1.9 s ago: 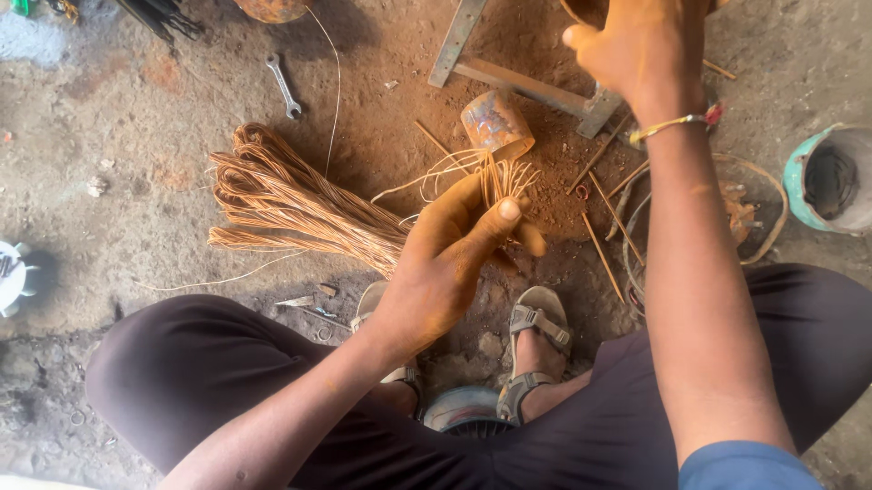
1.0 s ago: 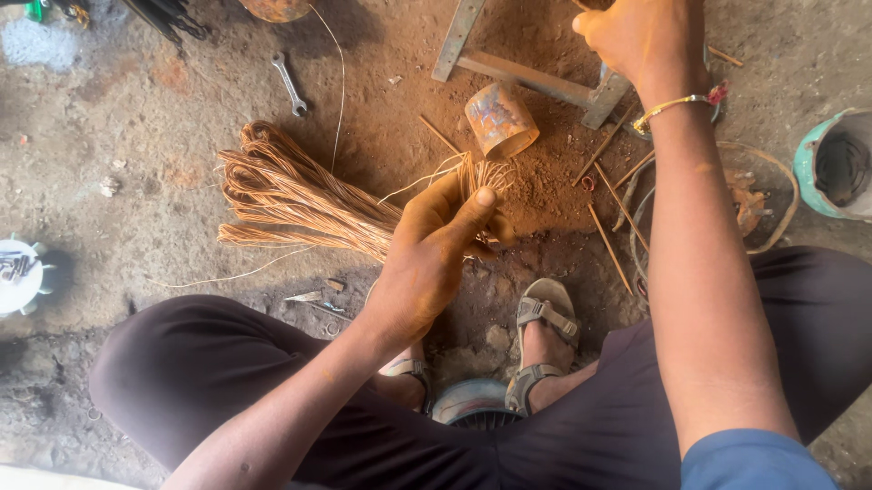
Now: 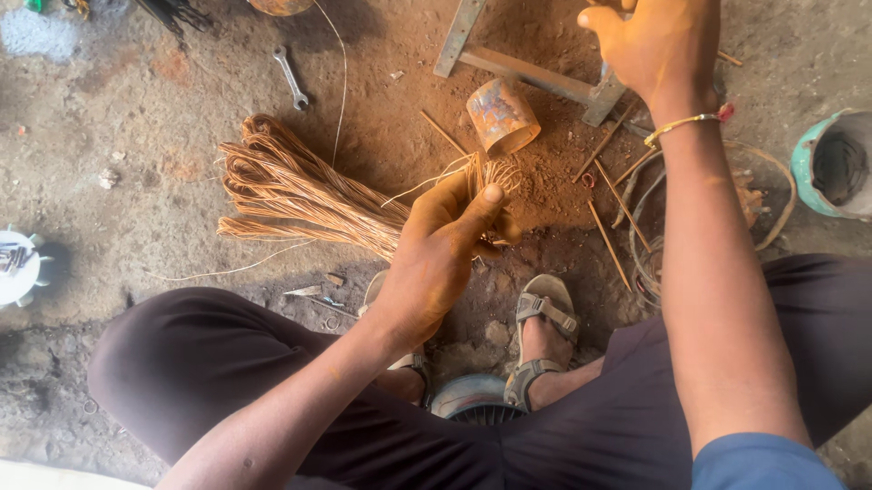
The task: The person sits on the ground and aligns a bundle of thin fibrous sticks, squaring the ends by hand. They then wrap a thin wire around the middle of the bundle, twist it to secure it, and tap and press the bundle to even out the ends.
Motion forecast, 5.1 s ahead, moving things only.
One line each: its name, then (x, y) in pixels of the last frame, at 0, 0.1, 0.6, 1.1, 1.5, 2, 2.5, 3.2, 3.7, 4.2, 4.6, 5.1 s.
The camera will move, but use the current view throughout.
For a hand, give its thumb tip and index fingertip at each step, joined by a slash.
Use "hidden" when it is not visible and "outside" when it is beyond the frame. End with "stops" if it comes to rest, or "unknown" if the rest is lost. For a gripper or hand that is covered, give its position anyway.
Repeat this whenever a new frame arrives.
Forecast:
small looped hank of copper wire: (493, 182) (494, 183) (505, 186) (498, 183) (507, 185) (472, 173) (461, 178) (473, 172) (468, 188) (460, 176) (473, 194) (459, 216)
U-shaped copper wire strand: hidden hidden (618, 43) (628, 42) (616, 50) (564, 243) (579, 216) (606, 111) (628, 57) (558, 194) (521, 338) (503, 365)
left hand: (494, 188)/(509, 205) (495, 188)/(509, 206) (509, 191)/(523, 212) (501, 186)/(515, 210) (509, 188)/(525, 210) (481, 162)/(495, 198) (462, 161)/(479, 192) (470, 163)/(483, 200) (471, 181)/(479, 216) (469, 166)/(473, 200) (474, 182)/(492, 211) (454, 170)/(467, 202)
right hand: (587, 21)/(622, 15) (589, 20)/(627, 12) (598, 55)/(597, 59) (623, 47)/(617, 49) (605, 46)/(613, 55) (509, 235)/(528, 272) (527, 201)/(538, 230) (569, 118)/(559, 101) (604, 62)/(611, 47) (507, 192)/(531, 228) (462, 330)/(503, 373) (395, 384)/(440, 431)

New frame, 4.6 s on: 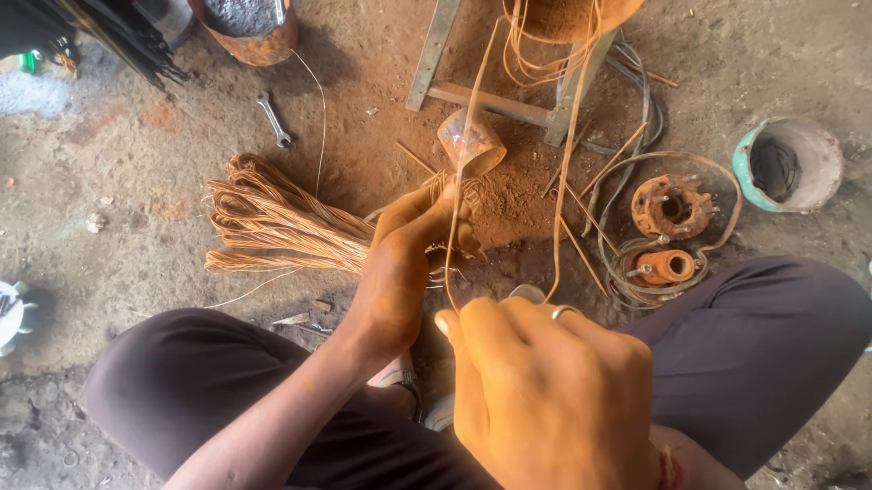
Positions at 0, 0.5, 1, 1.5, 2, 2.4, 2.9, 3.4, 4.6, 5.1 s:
small looped hank of copper wire: (447, 197) (437, 221) (435, 225) (442, 209) (450, 207) (446, 209) (402, 183) (397, 185) (461, 194) (469, 194)
U-shaped copper wire strand: (497, 310) (484, 339) (455, 205) hidden hidden hidden hidden hidden hidden hidden
few looped copper wire strands: (540, 79) (540, 79) (540, 79) (540, 79) (543, 85) (515, 135) (487, 225) (507, 224) (497, 173) hidden
left hand: (447, 186)/(466, 212) (429, 180)/(443, 208) (429, 181)/(455, 206) (448, 197)/(455, 223) (463, 209)/(469, 224) (445, 192)/(456, 219) (381, 142)/(408, 171) (370, 150)/(395, 181) (446, 166)/(471, 192) (462, 143)/(497, 173)
right hand: (444, 309)/(485, 344) (386, 367)/(431, 405) (448, 196)/(468, 224) (531, 113)/(542, 60) (523, 102)/(540, 94) (479, 134)/(493, 151) (440, 212)/(457, 237) (435, 211)/(468, 248) (496, 152)/(492, 191) (483, 189)/(482, 174)

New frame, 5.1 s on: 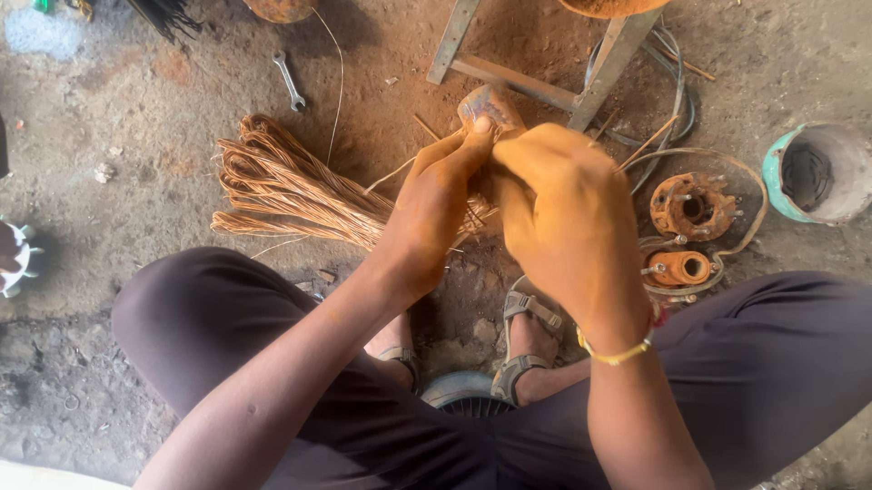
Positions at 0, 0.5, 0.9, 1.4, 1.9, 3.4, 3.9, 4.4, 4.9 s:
small looped hank of copper wire: (484, 177) (499, 155) (503, 152) (450, 144) (443, 105) (430, 133) (421, 144) (433, 94) (443, 121)
left hand: (481, 122)/(514, 157) (477, 84)/(500, 140) (480, 85)/(493, 137) (396, 19)/(391, 78) outside/(388, 24) outside (355, 56)/(356, 65) outside outside
right hand: (499, 172)/(500, 157) (445, 228)/(506, 53) (441, 186)/(498, 102) (442, 180)/(451, 173) (454, 164)/(471, 193) (475, 213)/(499, 243) (469, 185)/(491, 192) (526, 191)/(544, 251) (487, 201)/(498, 232)

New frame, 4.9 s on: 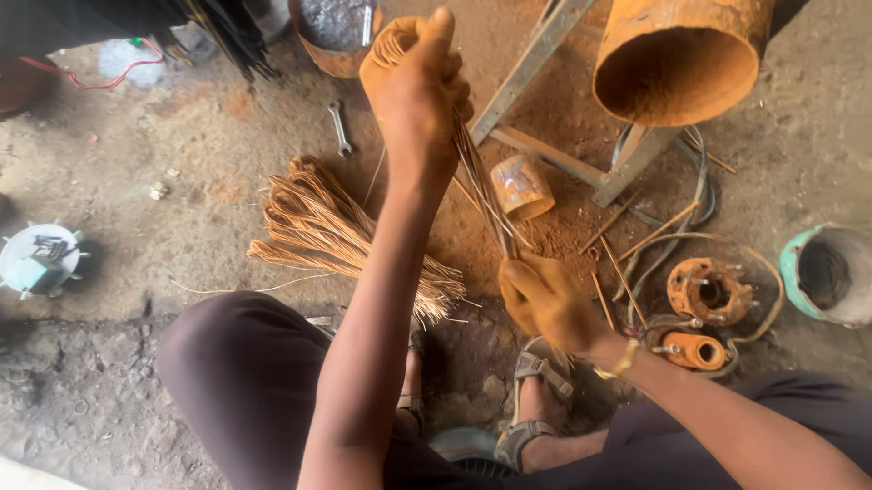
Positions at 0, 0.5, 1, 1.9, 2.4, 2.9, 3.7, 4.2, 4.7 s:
small looped hank of copper wire: (480, 191) (456, 181) (490, 197) (450, 179) (445, 203) (464, 195) (400, 200) (403, 153) (397, 149)
left hand: (441, 23)/(433, 54) (393, 31)/(393, 65) (290, 8)/(398, 35) (367, 24)/(389, 79) outside/(344, 48) (387, 32)/(396, 66) (277, 33)/(321, 65) unknown
right hand: (511, 267)/(517, 296) (501, 232)/(510, 257) (578, 282)/(583, 332) (497, 246)/(504, 258) (532, 283)/(543, 333) (507, 273)/(515, 301) (463, 263)/(475, 305) (476, 192)/(480, 217) (460, 168)/(461, 182)

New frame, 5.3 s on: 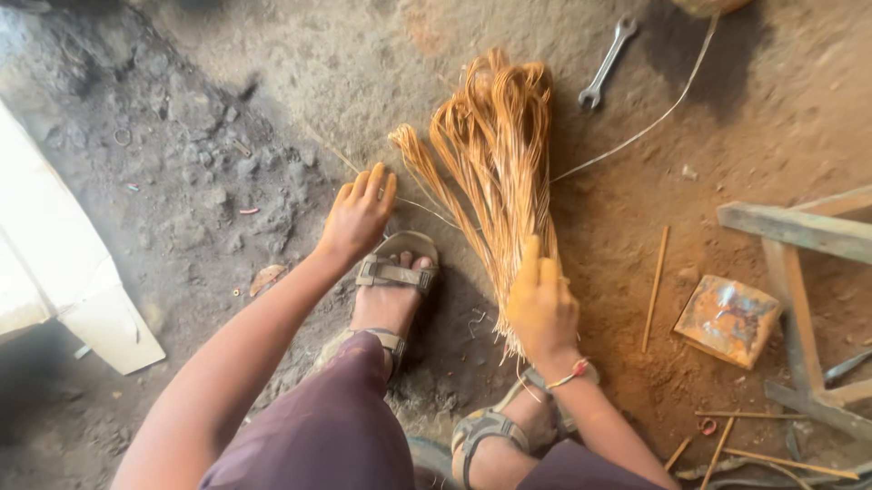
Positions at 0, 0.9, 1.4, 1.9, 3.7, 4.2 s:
large bundle of copper wire hanks: (493, 184) (496, 196) (497, 218) (503, 212) (524, 161) (504, 213)
left hand: (379, 205)/(388, 174) (511, 60)/(500, 33) (544, 70)/(530, 40) (400, 214)/(406, 170) (467, 174)/(467, 168) (488, 273)/(506, 258)
right hand: (528, 275)/(536, 234) (504, 337)/(548, 288) (569, 344)/(592, 318) (608, 273)/(611, 254) (618, 110)/(638, 95) (638, 168)/(660, 152)

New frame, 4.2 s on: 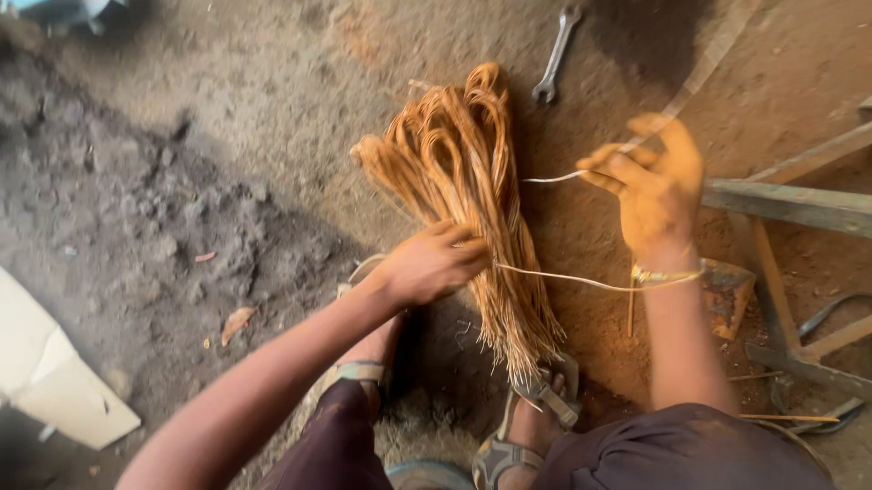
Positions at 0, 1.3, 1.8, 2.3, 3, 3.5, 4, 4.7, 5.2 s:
large bundle of copper wire hanks: (477, 218) (484, 208) (484, 201) stops
long thin tie wire: (545, 180) (511, 216) (496, 222) (493, 223) (538, 199) (508, 228) (493, 242) (502, 228) (478, 228)
left hand: (469, 278)/(485, 260) (486, 241)/(485, 238) (463, 243)/(459, 242) (456, 253)/(449, 240) (541, 210)/(531, 221) (484, 203)/(487, 230) (455, 219)/(460, 249) (522, 299)/(532, 282) (551, 218)/(550, 209)
right hand: (603, 156)/(622, 138) (558, 140)/(541, 148) (560, 115)/(550, 131) (556, 128)/(543, 139) (573, 134)/(559, 136) (558, 156)/(550, 168) (548, 167)/(542, 182) (542, 69)/(534, 79) (392, 155)/(378, 172)

